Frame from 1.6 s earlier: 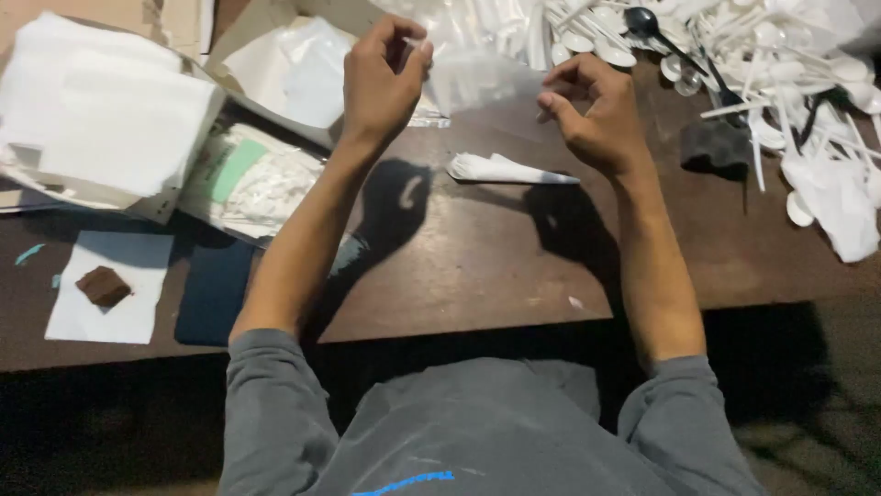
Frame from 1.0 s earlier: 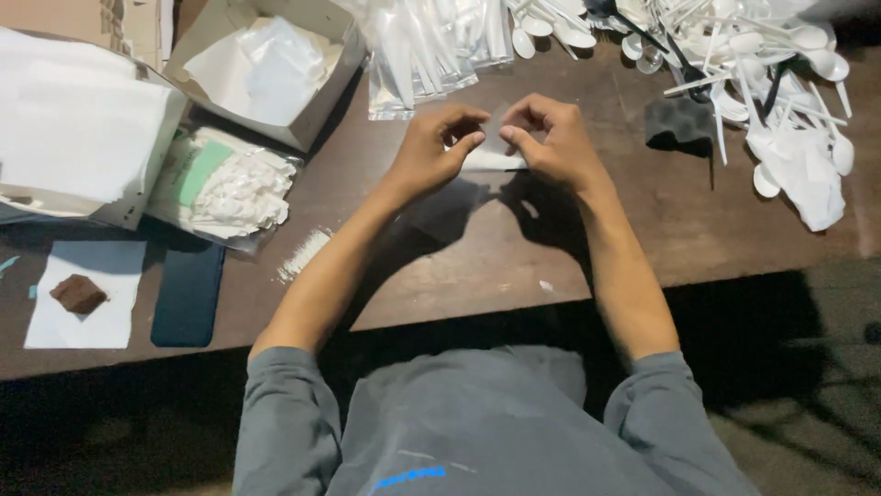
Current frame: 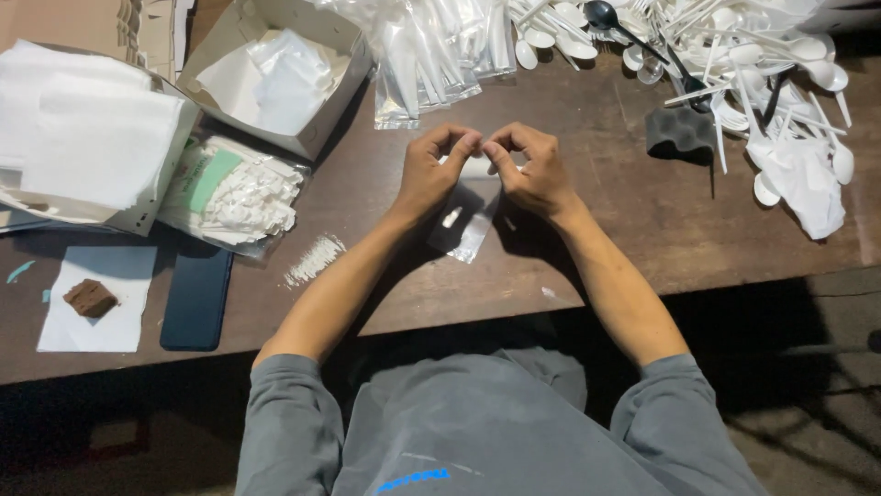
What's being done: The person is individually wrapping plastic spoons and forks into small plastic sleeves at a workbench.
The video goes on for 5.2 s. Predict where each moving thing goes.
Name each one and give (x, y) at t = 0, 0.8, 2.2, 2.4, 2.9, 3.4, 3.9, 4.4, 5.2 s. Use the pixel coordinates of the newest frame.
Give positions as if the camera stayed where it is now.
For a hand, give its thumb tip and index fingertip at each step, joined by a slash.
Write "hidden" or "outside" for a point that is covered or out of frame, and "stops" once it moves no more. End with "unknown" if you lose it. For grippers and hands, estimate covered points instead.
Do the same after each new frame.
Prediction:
clear plastic sleeve: (469, 209) (471, 210) (476, 197) (477, 192) (474, 187) (478, 186) (451, 156) (452, 173) (466, 169)
napkin-wrapped spoon and fork: (480, 168) (480, 168) (480, 168) (480, 168) (480, 168) (480, 168) (480, 168) (465, 161) (519, 60)
left hand: (475, 134)/(481, 137) (476, 137)/(483, 140) (471, 138)/(461, 103) (483, 139)/(456, 110) (471, 132)/(448, 109) (470, 133)/(444, 106) (430, 111)/(434, 96) (441, 119)/(433, 84) (449, 124)/(433, 83)
right hand: (486, 142)/(487, 154) (484, 138)/(486, 148) (495, 141)/(502, 105) (500, 139)/(504, 107) (500, 137)/(508, 101) (505, 133)/(513, 101) (474, 156)/(473, 143) (433, 166)/(421, 137) (544, 24)/(558, 24)

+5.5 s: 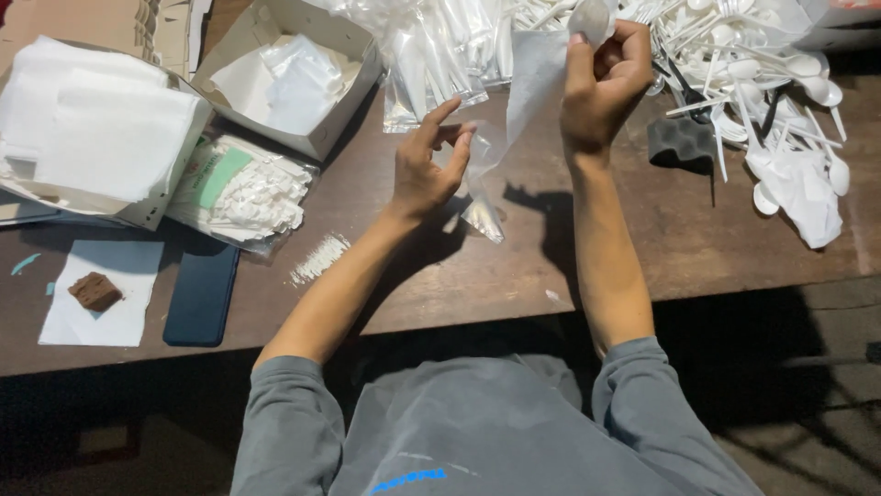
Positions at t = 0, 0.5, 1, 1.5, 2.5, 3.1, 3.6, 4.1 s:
clear plastic sleeve: (480, 179) (487, 190) (491, 196) (492, 197) (483, 194) (475, 153) (468, 160) (468, 176)
napkin-wrapped spoon and fork: (548, 69) (508, 89) (499, 116) (498, 108) (540, 82) (585, 66) (569, 82) (521, 92)
left hand: (470, 137)/(459, 103) (503, 142)/(484, 116) (504, 152)/(503, 138) (492, 150)/(490, 146) (484, 154)/(457, 169) (461, 140)/(457, 128) (452, 145)/(456, 134) (459, 146)/(461, 137)
right hand: (581, 40)/(590, 44) (518, 72)/(535, 74) (505, 104)/(505, 92) (494, 130)/(496, 104) (535, 70)/(539, 72) (584, 67)/(596, 58) (565, 81)/(579, 72) (515, 87)/(522, 86)

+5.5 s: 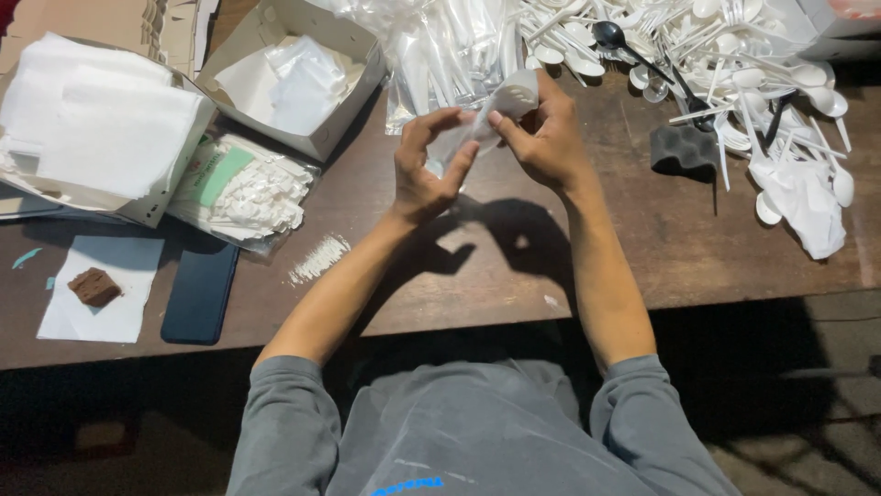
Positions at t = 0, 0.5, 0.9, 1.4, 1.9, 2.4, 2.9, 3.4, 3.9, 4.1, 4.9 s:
clear plastic sleeve: (452, 154) (455, 162) (456, 178) (448, 187) (452, 189) (473, 167) (481, 187) (486, 181) (491, 183) (499, 188) (498, 205)
napkin-wrapped spoon and fork: (493, 117) (495, 123) (484, 136) (468, 156) (458, 182) (477, 167) (486, 180) (496, 177) (499, 179) (508, 184) (503, 198)
left hand: (474, 147)/(458, 113) (473, 159)/(477, 111) (482, 157)/(477, 106) (483, 151)/(469, 101) (478, 149)/(463, 97) (491, 163)/(472, 104) (492, 172)/(483, 120) (493, 172)/(479, 122) (494, 171)/(480, 124) (500, 173)/(484, 133) (492, 182)/(496, 160)
right hand: (489, 118)/(498, 102) (493, 126)/(494, 101) (487, 140)/(492, 122) (482, 141)/(486, 130) (491, 128)/(489, 124) (499, 121)/(506, 117) (493, 112)/(503, 113) (513, 114)/(513, 102) (525, 108)/(529, 87) (530, 120)/(527, 100) (504, 142)/(502, 126)

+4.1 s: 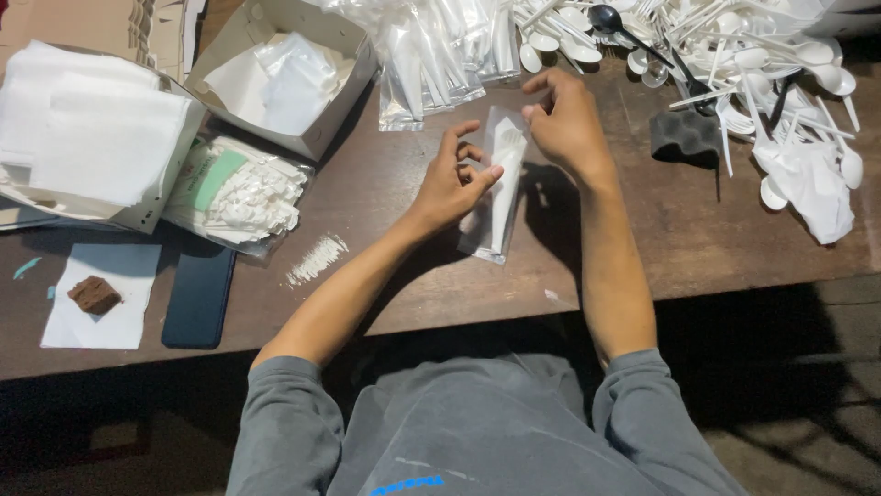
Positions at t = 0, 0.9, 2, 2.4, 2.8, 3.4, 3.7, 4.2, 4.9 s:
clear plastic sleeve: (496, 185) (495, 202) stops
napkin-wrapped spoon and fork: (504, 180) (500, 194) stops
paper-wrapped toothpick: hidden hidden hidden (300, 193) (430, 145) (478, 163) (469, 164) (389, 173) (380, 179)
paper-wrapped toothpick: hidden hidden hidden (300, 201) (426, 155) (470, 167) (460, 168) (300, 179) hidden
left hand: (497, 169)/(479, 128) (489, 178)/(493, 155) (229, 201)/(242, 173) (259, 174)/(264, 157) (404, 138)/(407, 137) (462, 180)/(474, 159) (458, 183)/(459, 168) (295, 185)/(301, 182) (269, 189)/(263, 182)
right hand: (526, 113)/(522, 93) (501, 137)/(498, 119) (296, 207)/(301, 212) (331, 187)/(331, 188) (465, 150)/(458, 152) (492, 162)/(491, 161) (488, 160)/(483, 159) (415, 176)/(418, 180) (407, 181)/(410, 185)

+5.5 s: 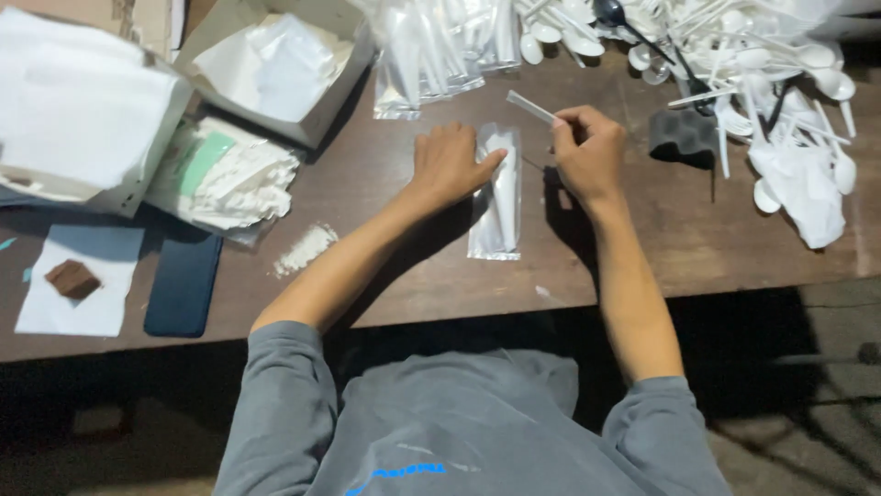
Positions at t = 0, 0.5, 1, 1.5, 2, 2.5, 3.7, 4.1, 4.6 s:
clear plastic sleeve: (496, 193) (495, 194) (469, 175) (466, 187) (474, 194) (476, 194) (471, 188) (467, 191) (484, 166)
napkin-wrapped spoon and fork: (504, 186) (503, 189) (483, 172) (477, 183) (488, 190) (489, 192) (482, 185) (481, 187) (492, 162)
paper-wrapped toothpick: (533, 107) (538, 110) (514, 67) (541, 87) (547, 89) (512, 113) hidden hidden hidden
left hand: (501, 153)/(470, 147) (495, 148)/(488, 135) (486, 131)/(462, 78) (477, 146)/(466, 103) (494, 156)/(472, 101) (497, 157)/(471, 99) (474, 135)/(450, 84) (472, 133)/(448, 84) (482, 144)/(475, 100)
right hand: (559, 123)/(553, 121) (565, 114)/(558, 109) (548, 62)/(539, 65) (557, 77)/(558, 64) (550, 87)/(560, 51) (520, 94)/(524, 77) (499, 103)/(495, 113) (485, 118)/(480, 132) (503, 93)/(505, 109)

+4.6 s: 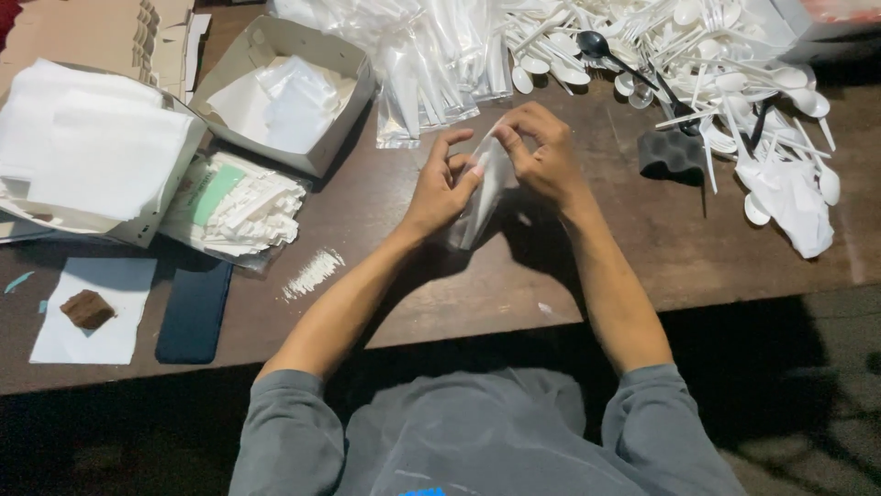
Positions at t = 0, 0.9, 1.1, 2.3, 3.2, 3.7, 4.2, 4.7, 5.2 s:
paper-wrapped toothpick: hidden (473, 203) (467, 207) (472, 218) (468, 228) (458, 219) (460, 224) (464, 222) (456, 224)
left hand: (479, 170)/(470, 130) (488, 173)/(484, 163) (480, 166)/(482, 160) (485, 178)/(485, 157) (454, 134)/(451, 132) (460, 138)/(456, 138) (459, 137)/(452, 133) (455, 140)/(456, 131) (445, 145)/(454, 140)
right hand: (496, 123)/(499, 137) (511, 114)/(549, 62) (505, 124)/(534, 71) (512, 118)/(513, 109) (472, 159)/(472, 124) (495, 130)/(493, 133) (492, 132)/(495, 133) (489, 131)/(492, 131) (502, 142)/(491, 144)

